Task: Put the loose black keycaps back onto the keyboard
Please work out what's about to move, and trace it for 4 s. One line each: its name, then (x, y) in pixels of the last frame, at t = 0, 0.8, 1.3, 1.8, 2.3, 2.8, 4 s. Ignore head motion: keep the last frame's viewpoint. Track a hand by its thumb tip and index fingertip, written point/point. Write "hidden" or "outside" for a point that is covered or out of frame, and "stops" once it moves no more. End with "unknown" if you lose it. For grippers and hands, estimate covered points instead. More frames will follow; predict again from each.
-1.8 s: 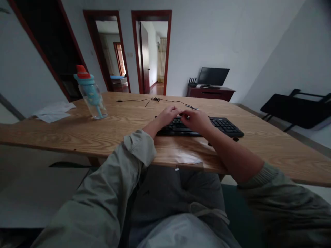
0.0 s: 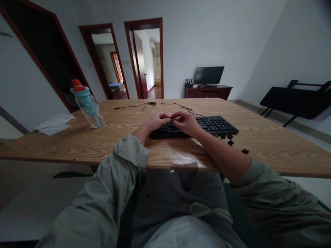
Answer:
black keycap: (172, 120) (172, 118) (169, 125) stops
left hand: (172, 121)/(171, 120) (173, 119)/(171, 119) (167, 124)/(168, 123) (168, 128)/(170, 127) stops
right hand: (173, 121)/(171, 118) (172, 121)/(170, 115) (173, 126)/(170, 125) (172, 128)/(168, 128) stops

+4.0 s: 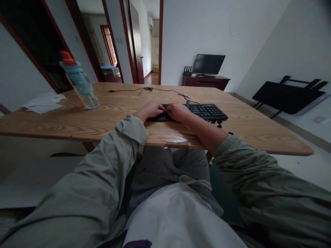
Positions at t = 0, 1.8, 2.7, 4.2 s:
black keycap: (165, 111) (166, 103) (168, 100) (168, 100)
right hand: (167, 112)/(165, 114) (169, 104)/(165, 101) (171, 103)/(168, 99) (169, 104)/(170, 100)

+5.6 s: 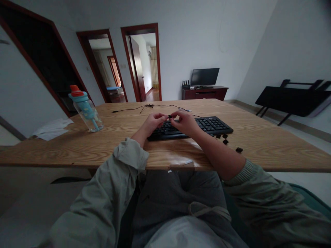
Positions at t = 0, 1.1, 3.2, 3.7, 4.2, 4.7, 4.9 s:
black keycap: hidden hidden (200, 143) (182, 131) (171, 120) stops
left hand: (169, 118)/(168, 119) (168, 121)/(168, 122) (158, 118)/(159, 119) (159, 118)/(161, 120) (171, 121)/(172, 122) (172, 122)/(171, 121) (170, 119)/(170, 121)

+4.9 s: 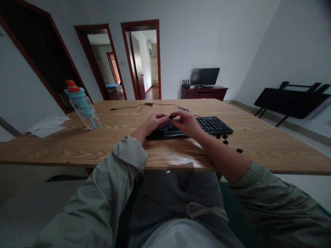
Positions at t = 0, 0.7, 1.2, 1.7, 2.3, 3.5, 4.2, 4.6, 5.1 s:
black keycap: (171, 117) (164, 128) (162, 133) (166, 119) (165, 119) (161, 119) (161, 133) stops
left hand: (170, 118)/(170, 120) (155, 114)/(156, 114) (150, 118)/(151, 117) (165, 124)/(164, 122) (164, 122)/(163, 120) (162, 122)/(162, 123) (146, 115)/(149, 113) (147, 116)/(149, 113) (145, 117)/(147, 115)
right hand: (172, 120)/(170, 116) (165, 131)/(163, 128) (163, 134)/(163, 135) (166, 118)/(168, 121) (166, 118)/(167, 119) (163, 123)/(160, 119) (164, 135)/(160, 134) (165, 136)/(161, 134) (168, 135)/(162, 133)

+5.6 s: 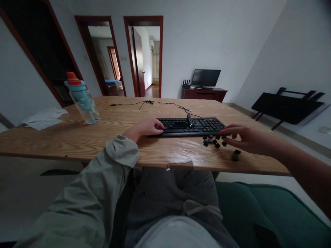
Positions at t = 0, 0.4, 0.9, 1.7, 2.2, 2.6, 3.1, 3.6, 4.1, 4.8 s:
black keycap: hidden (211, 143) (187, 127) (177, 121) (177, 122) (174, 122) (170, 118) (167, 128) (171, 127) (171, 128)
left hand: (162, 132)/(164, 131) (163, 132)/(163, 133) (169, 125)/(170, 119) (174, 124)/(176, 120) (176, 128)/(180, 122) (174, 125)/(175, 121) (172, 122)/(172, 117) (149, 104)/(144, 93) (150, 106)/(149, 98) (151, 109)/(152, 103)
right hand: (224, 139)/(217, 136) (216, 146)/(209, 143) (190, 130)/(187, 128) (178, 123)/(178, 120) (178, 121)/(180, 123) (176, 122)/(173, 122) (169, 120)/(170, 119) (168, 129)/(171, 129) (172, 128)/(170, 128) (172, 130)/(170, 128)

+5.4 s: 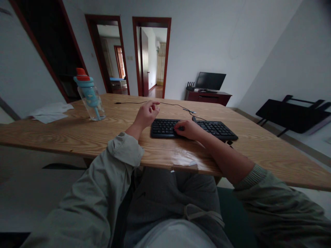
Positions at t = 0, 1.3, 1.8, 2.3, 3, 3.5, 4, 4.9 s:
black keycap: hidden (203, 142) (174, 140) (170, 141) (178, 143) (178, 129) (178, 129) (179, 131)
left hand: (158, 109)/(160, 105) (158, 113)/(161, 111) (159, 112)/(161, 112) (159, 112)/(161, 112) (159, 113)/(161, 113) stops
right hand: (177, 131)/(174, 132) (206, 143)/(201, 142) (186, 141)/(186, 143) (176, 141)/(167, 139) (183, 146)/(180, 148) (179, 130)/(177, 129) (181, 131)/(177, 130) (182, 133)/(177, 131)

